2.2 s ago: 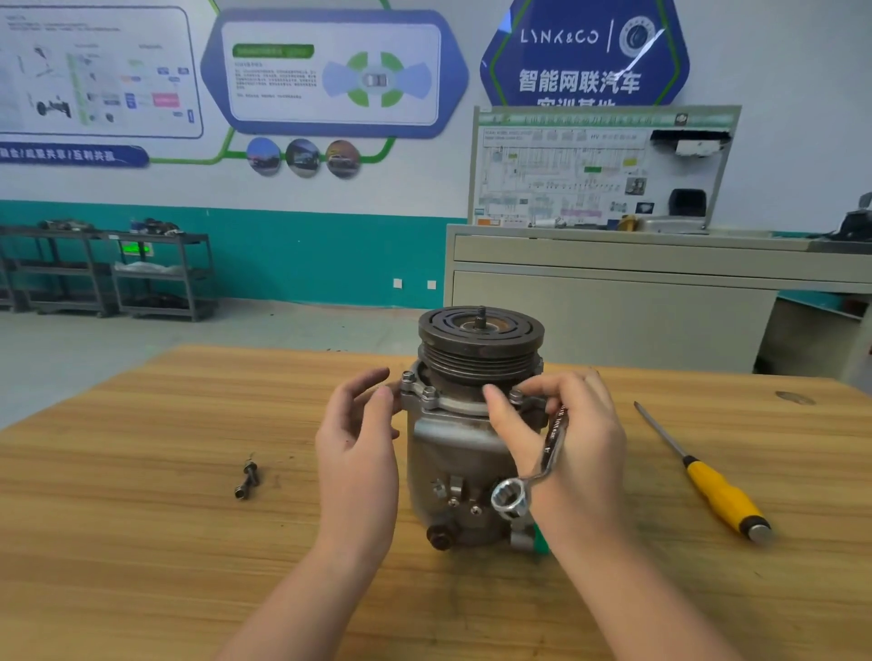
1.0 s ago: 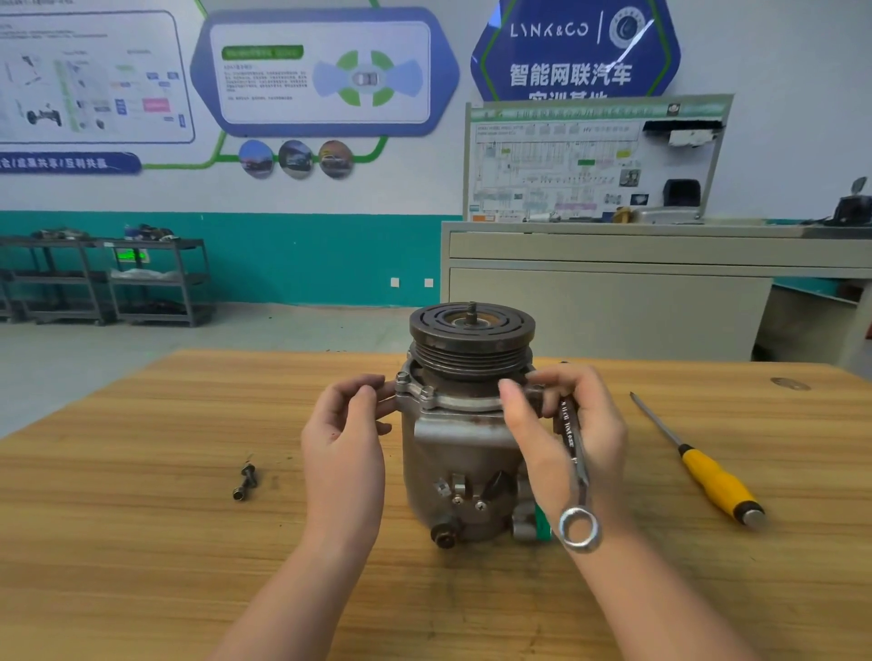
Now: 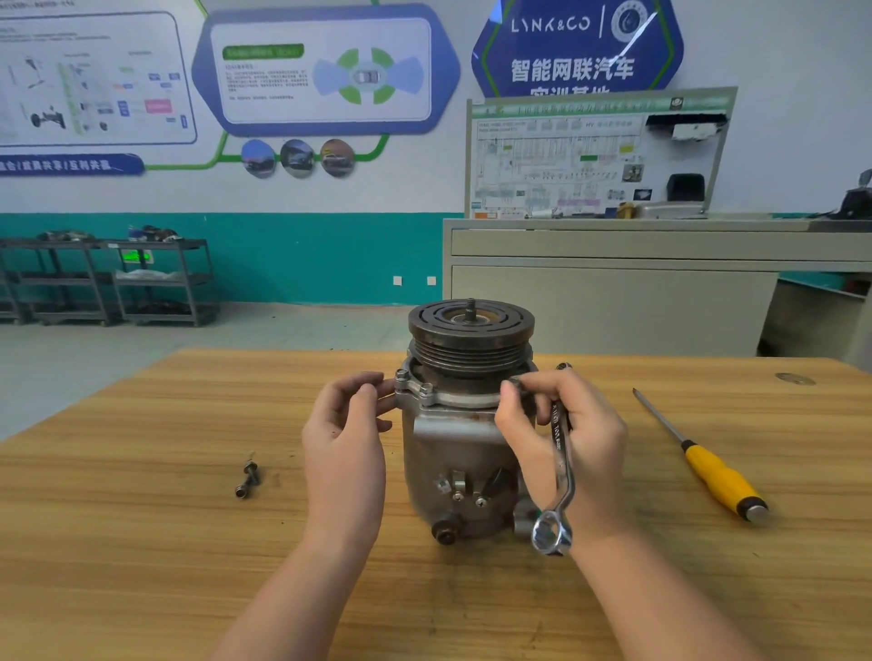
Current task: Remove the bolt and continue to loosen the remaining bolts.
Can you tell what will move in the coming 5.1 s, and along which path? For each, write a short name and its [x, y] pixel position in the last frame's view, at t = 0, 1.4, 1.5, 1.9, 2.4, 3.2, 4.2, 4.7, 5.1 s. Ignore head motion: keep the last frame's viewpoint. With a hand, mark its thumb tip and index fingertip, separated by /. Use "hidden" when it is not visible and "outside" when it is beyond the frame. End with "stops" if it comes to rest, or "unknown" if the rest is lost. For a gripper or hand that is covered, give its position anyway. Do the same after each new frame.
silver offset ring wrench: [561, 457] [549, 467] [552, 461] [554, 460] [562, 412] [574, 402] [582, 409] [610, 387] [566, 403]
left hand: [366, 384]/[385, 370] [437, 397]/[434, 379] [437, 396]/[434, 379] [437, 395]/[437, 380] [434, 394]/[434, 377] [433, 394]/[433, 379] [432, 392]/[426, 361] stops
right hand: [505, 386]/[509, 393] [507, 382]/[511, 389] [503, 380]/[519, 383] [509, 377]/[515, 394] [499, 385]/[531, 395] [522, 378]/[539, 364] [498, 390]/[504, 401] [515, 376]/[526, 374] [498, 385]/[511, 385]

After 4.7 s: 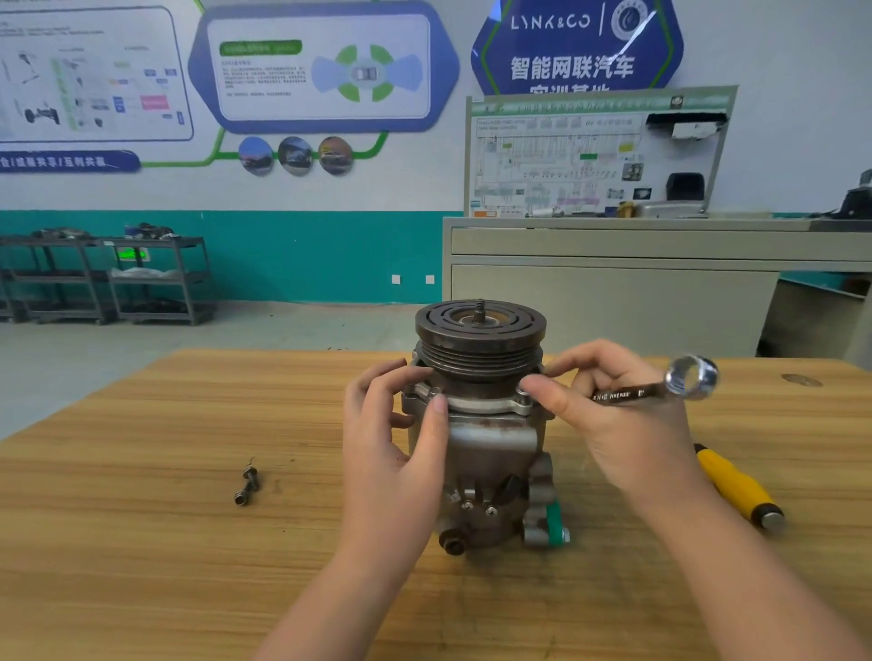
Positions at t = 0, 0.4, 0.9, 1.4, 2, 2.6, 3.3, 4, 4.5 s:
silver offset ring wrench: [629, 394] [583, 410] [651, 400] [675, 483] [633, 422] [619, 448] [696, 404] [638, 368] [669, 343]
metal compressor with pulley: [480, 425] [480, 425] [481, 427] [475, 426] [475, 426] [471, 418] [456, 427] [447, 426] [461, 428]
short dark steel bolt: [523, 388] [521, 389] [554, 346] [314, 344] [299, 421] [282, 508] stops
left hand: [441, 397]/[439, 368] [442, 399]/[439, 368] [460, 403]/[470, 398] [329, 354]/[354, 354] [249, 460]/[200, 488] [414, 333]/[445, 339] [385, 400]/[376, 376] [389, 395]/[366, 366] [389, 382]/[381, 351]
right hand: [530, 381]/[540, 379] [512, 391]/[524, 391] [538, 350]/[546, 348] [582, 359]/[561, 335] [543, 372]/[532, 362] [598, 374]/[544, 400] [675, 318]/[607, 352] [630, 322]/[589, 325] [658, 319]/[637, 322]

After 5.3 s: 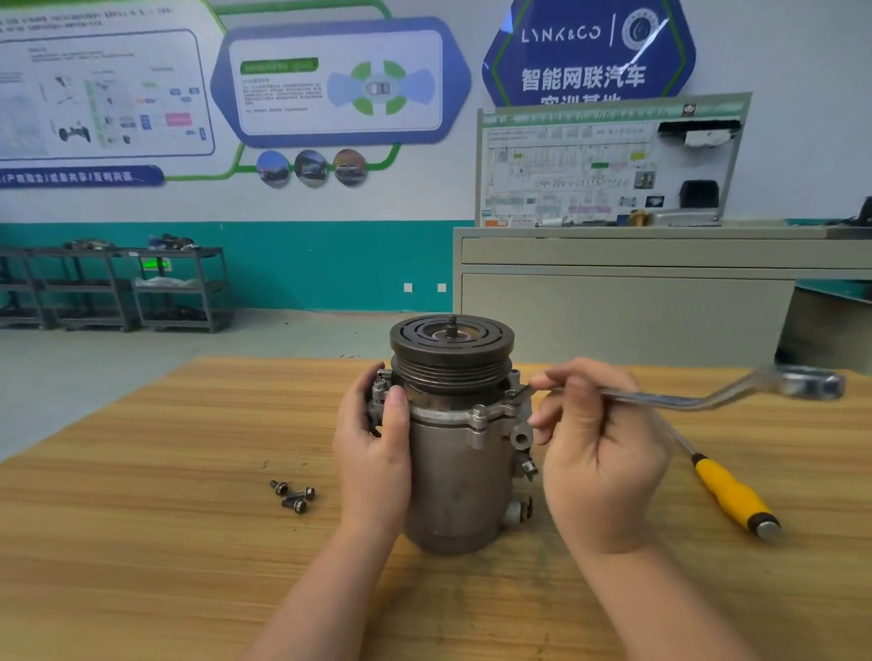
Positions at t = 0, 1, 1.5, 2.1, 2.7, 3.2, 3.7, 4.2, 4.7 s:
silver offset ring wrench: [647, 399] [655, 350] [636, 427] [653, 339] [674, 437] [653, 352] [515, 428] [604, 346] [682, 354]
right hand: [583, 371]/[546, 370] [604, 334]/[585, 346] [563, 381]/[529, 389] [619, 329]/[598, 337] [600, 377]/[571, 382] [635, 337]/[609, 342] [494, 393]/[493, 387] [602, 332]/[575, 333] [632, 335]/[620, 342]

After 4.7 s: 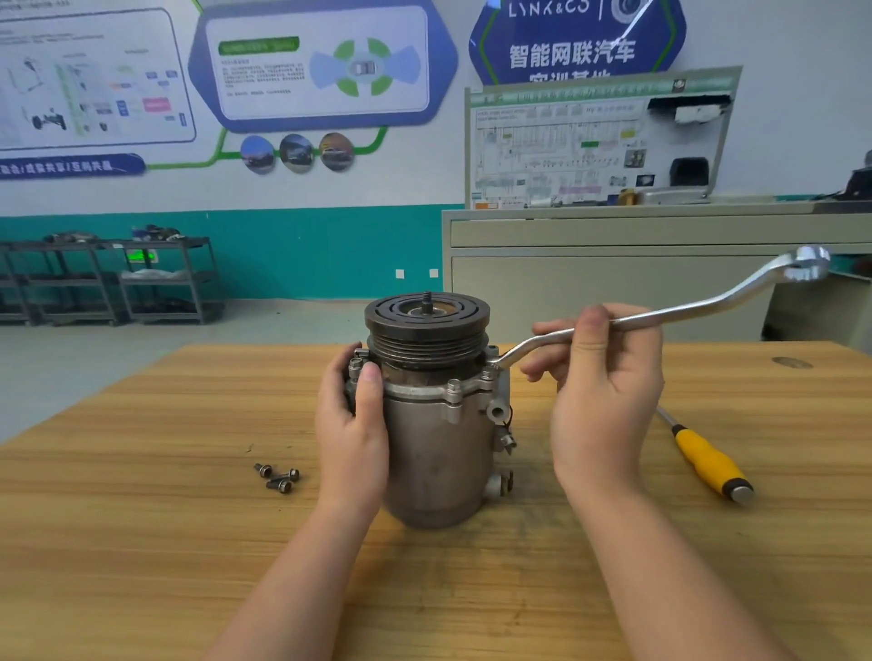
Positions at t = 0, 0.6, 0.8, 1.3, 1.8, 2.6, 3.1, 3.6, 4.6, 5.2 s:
silver offset ring wrench: [647, 319] [559, 408] [630, 346] [636, 318] [441, 434] [629, 310] [498, 400] [579, 334] [644, 364] [584, 343]
right hand: [600, 302]/[586, 309] [500, 365]/[486, 367] [609, 326]/[570, 329] [609, 304]/[587, 313] [450, 378]/[439, 378] [591, 298]/[582, 304] [469, 366]/[465, 360] [569, 326]/[554, 316] [587, 329]/[555, 340] [584, 322]/[555, 327]

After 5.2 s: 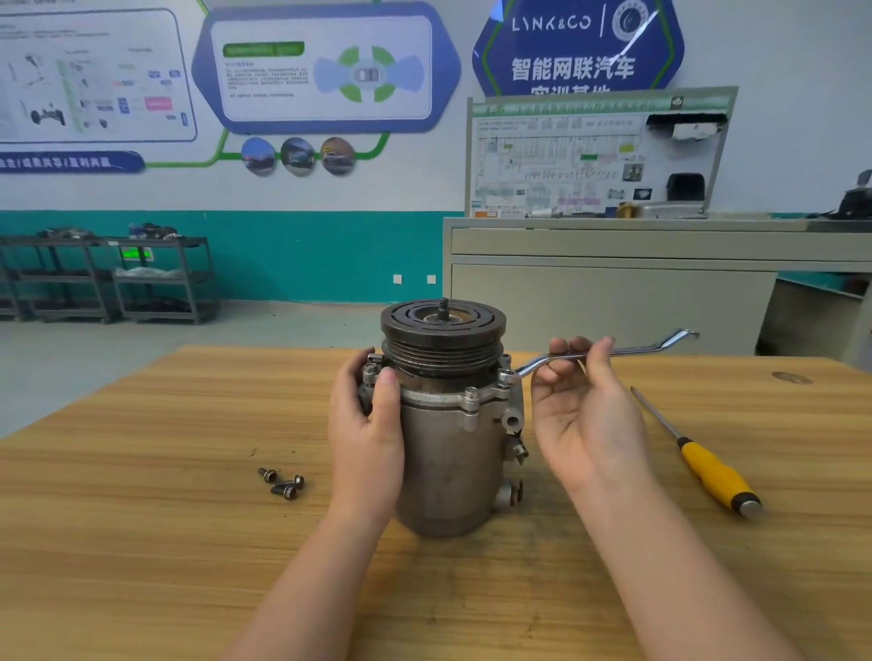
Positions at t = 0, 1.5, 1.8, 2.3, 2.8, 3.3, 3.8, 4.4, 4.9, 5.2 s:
silver offset ring wrench: [599, 354] [542, 334] [615, 291] [662, 356] [548, 348] [620, 354] [662, 329] [645, 373] [591, 418] [584, 345]
left hand: [383, 372]/[379, 348] [410, 384]/[384, 341] [410, 374]/[385, 344] [405, 366]/[383, 347] [397, 371]/[382, 351] [398, 369]/[383, 350] [393, 373]/[381, 350] stops
right hand: [599, 333]/[571, 338] [528, 320]/[529, 335] [577, 271]/[600, 292] [542, 318]/[598, 369] [490, 316]/[524, 365] [543, 325]/[572, 352] [569, 316]/[601, 350] [544, 327]/[569, 385] [511, 348]/[549, 394] [530, 332]/[547, 344]

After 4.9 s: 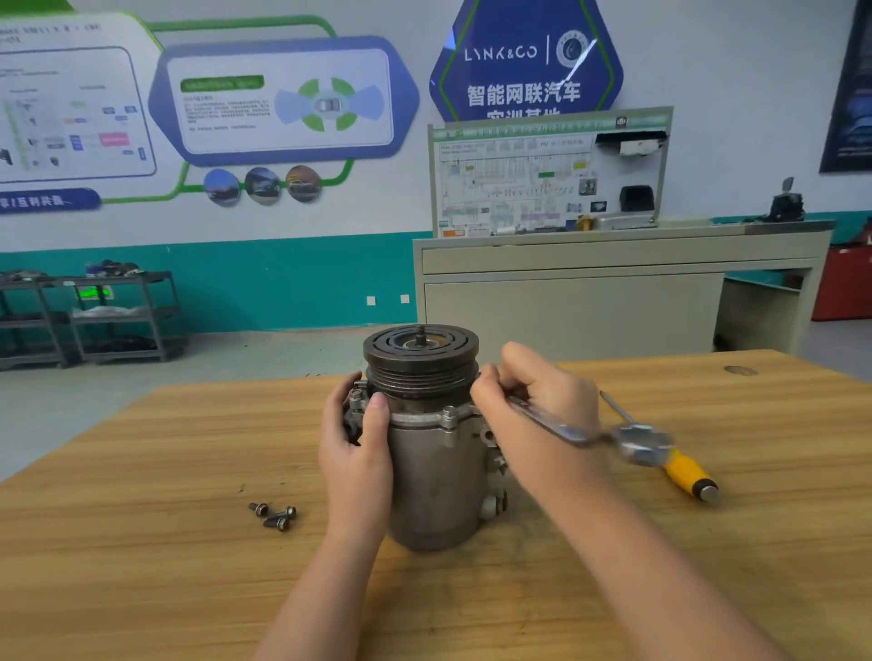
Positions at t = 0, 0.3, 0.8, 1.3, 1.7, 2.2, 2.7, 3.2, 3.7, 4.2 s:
silver offset ring wrench: [559, 427] [549, 361] [610, 357] [622, 434] [579, 354] [620, 371] [629, 404] [597, 350] [585, 411] [559, 363]
right hand: [485, 368]/[520, 408] [501, 351]/[518, 362] [515, 341]/[555, 368] [498, 373]/[535, 409] [526, 324]/[550, 344] [510, 343]/[542, 384] [498, 372]/[531, 394] [528, 333]/[568, 345] [490, 361]/[523, 396] [503, 361]/[543, 372]

